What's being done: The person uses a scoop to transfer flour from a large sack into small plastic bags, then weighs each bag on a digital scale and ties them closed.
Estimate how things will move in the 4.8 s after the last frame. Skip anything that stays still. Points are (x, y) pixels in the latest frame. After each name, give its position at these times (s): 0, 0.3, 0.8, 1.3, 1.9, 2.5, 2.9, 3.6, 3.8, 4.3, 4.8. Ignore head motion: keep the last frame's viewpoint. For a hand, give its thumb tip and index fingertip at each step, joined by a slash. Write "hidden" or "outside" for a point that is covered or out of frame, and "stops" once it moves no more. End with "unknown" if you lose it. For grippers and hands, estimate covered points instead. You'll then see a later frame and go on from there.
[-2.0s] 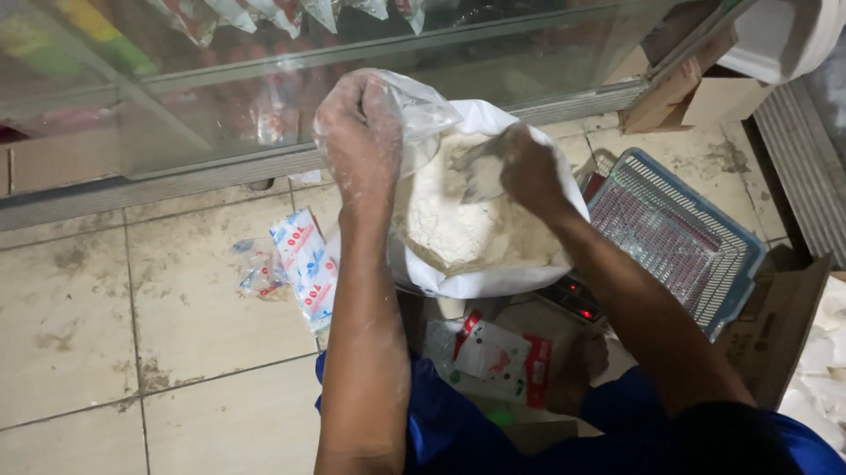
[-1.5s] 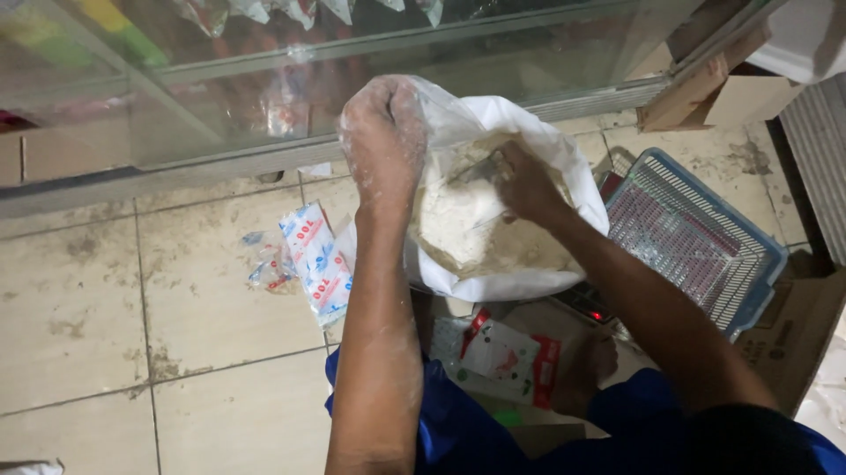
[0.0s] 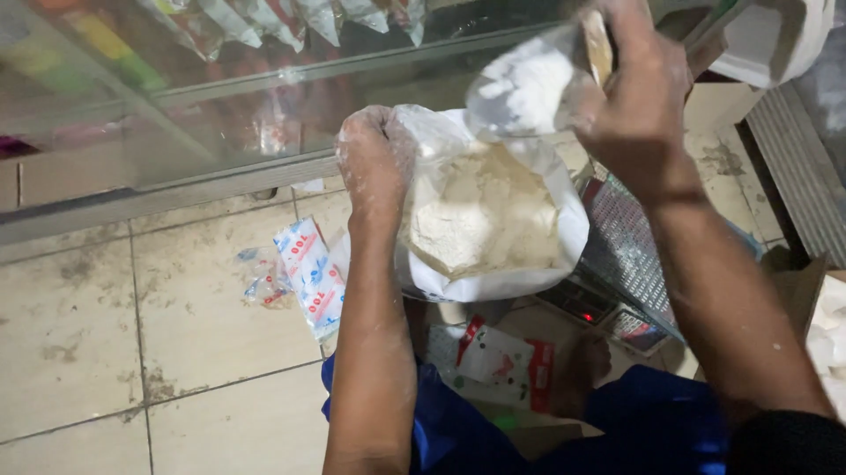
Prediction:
metal flour scoop: (531, 87) (483, 166) (482, 180) (503, 196) (489, 98) (549, 91) (495, 191) (523, 185) (546, 147) (459, 121) (523, 202)
small clear plastic bag: (426, 140) (428, 137) (424, 138) (427, 139) (438, 160) (417, 148) (435, 145) (437, 146) (436, 146) (432, 165) (435, 152)
left hand: (394, 125)/(405, 135) (391, 122)/(402, 119) (390, 122)/(402, 127) (394, 119)/(404, 130) (407, 124)/(418, 141) (382, 128)/(395, 138) (395, 127)/(403, 128) (399, 123)/(409, 125) (401, 127)/(414, 133) (400, 129)/(415, 144) (400, 132)/(409, 130)
right hand: (582, 88)/(570, 53) (516, 162)/(502, 141) (506, 174)/(494, 165) (525, 170)/(519, 170) (536, 91)/(513, 53) (595, 93)/(584, 65) (508, 208)/(499, 180) (541, 169)/(540, 147) (581, 144)/(580, 115) (494, 85)/(476, 90) (551, 185)/(542, 162)

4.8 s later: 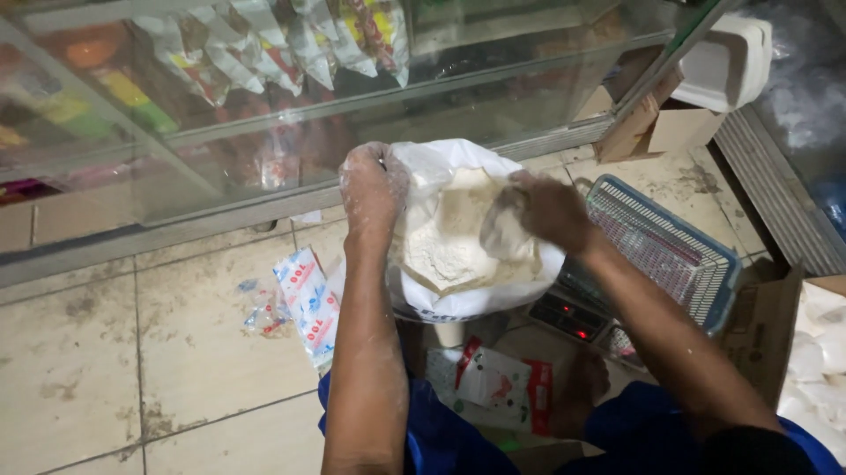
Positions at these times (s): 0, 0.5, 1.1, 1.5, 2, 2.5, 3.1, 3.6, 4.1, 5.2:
metal flour scoop: (506, 222) (481, 223) stops
small clear plastic bag: (420, 178) (430, 181) (443, 154) (470, 155) (502, 127) (491, 147) (503, 160) (653, 176) (643, 253) (614, 271)
left hand: (388, 161)/(396, 160) (400, 153)/(414, 146) (346, 120)/(394, 112) (429, 154)/(456, 166) (466, 158)/(485, 162) (459, 169)/(474, 172) (419, 144)/(470, 132) (683, 80)/(620, 127) (639, 228)/(624, 223) (601, 265)/(586, 260)
right hand: (532, 205)/(522, 184) (461, 166)/(456, 163) (494, 123)/(478, 131) (497, 116)/(533, 121) (557, 97)/(556, 109) (523, 122)/(554, 139) (560, 129)/(553, 131) (704, 155)/(728, 173) (673, 260)/(675, 267) (629, 270)/(629, 280)

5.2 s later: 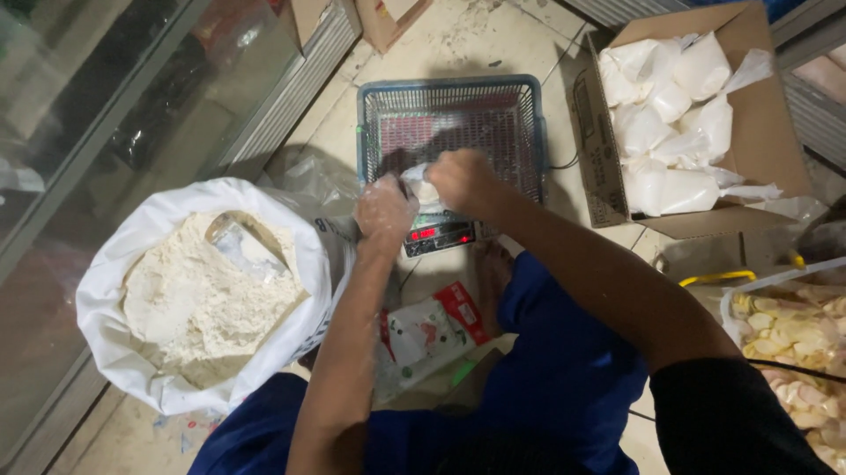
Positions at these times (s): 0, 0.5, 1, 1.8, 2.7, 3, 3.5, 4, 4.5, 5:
small clear plastic bag: (426, 187) (423, 188) (426, 192) (424, 191) (428, 193) (426, 191) (423, 193) (426, 180) (182, 250) (77, 343)
left hand: (408, 193)/(397, 195) (371, 188)/(348, 204) (193, 240)/(188, 242) (163, 260)/(158, 255) (168, 261)/(160, 258) (180, 256)/(168, 255) (180, 257)/(171, 252) (213, 248)/(210, 238) (188, 243)/(190, 266) (22, 348)/(48, 353)
right hand: (434, 180)/(441, 189) (441, 178)/(450, 177) (436, 162)/(445, 166) (429, 147)/(432, 143) (438, 163)/(450, 170) (430, 163)/(449, 169) (427, 175)/(434, 153) (453, 157)/(467, 157) (247, 203)/(254, 196) (46, 298)/(96, 286)

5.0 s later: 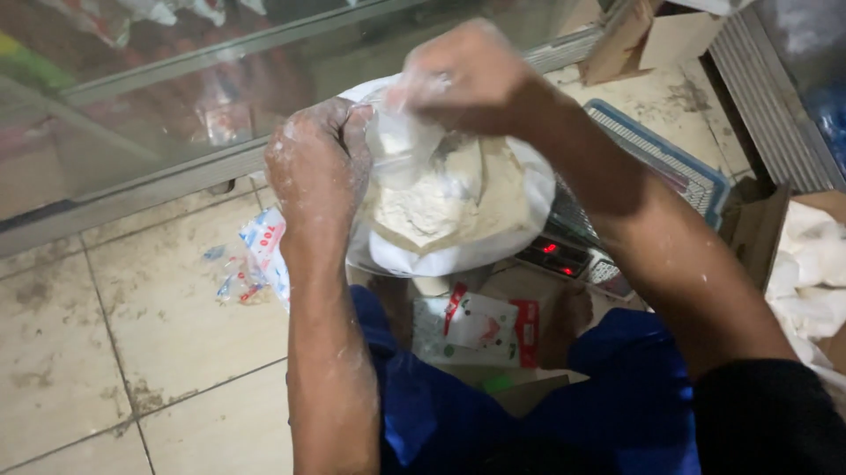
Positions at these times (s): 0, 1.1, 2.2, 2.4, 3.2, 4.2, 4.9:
metal flour scoop: hidden (446, 166) (447, 65) (426, 49) (499, 159) (484, 154) (411, 61)
small clear plastic bag: (400, 140) (375, 103) (434, 127) (421, 137) (398, 125) (399, 113) (400, 138)
left hand: (361, 114)/(360, 132) (331, 72)/(349, 80) (395, 79)/(406, 103) (378, 82)/(390, 104) (347, 77)/(354, 104) (349, 76)/(356, 97) (361, 82)/(370, 106)
right hand: (400, 88)/(443, 107) (463, 158)/(475, 166) (484, 30)/(501, 58) (449, 6)/(453, 32) (550, 117)/(544, 138) (527, 136)/(533, 135) outside/(483, 24)

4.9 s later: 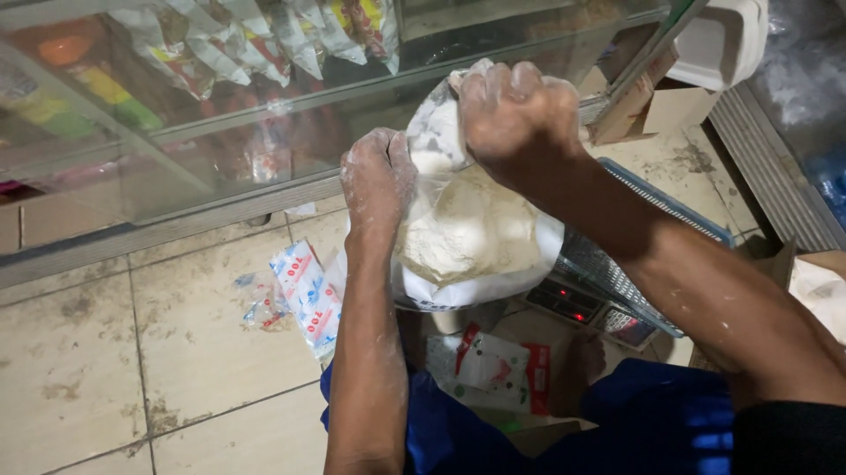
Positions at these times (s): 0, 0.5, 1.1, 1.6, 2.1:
metal flour scoop: (440, 125) (490, 218) (490, 228) stops
small clear plastic bag: (426, 185) (436, 166) (465, 175) (636, 156) (625, 248)
left hand: (396, 138)/(402, 158) (407, 134)/(412, 146) (453, 138)/(459, 140) (618, 110)/(621, 118) (617, 229)/(615, 215)
right hand: (480, 75)/(498, 100) (518, 191)/(523, 184) (493, 162)/(514, 175) (707, 140)/(706, 146) (656, 254)/(660, 253)

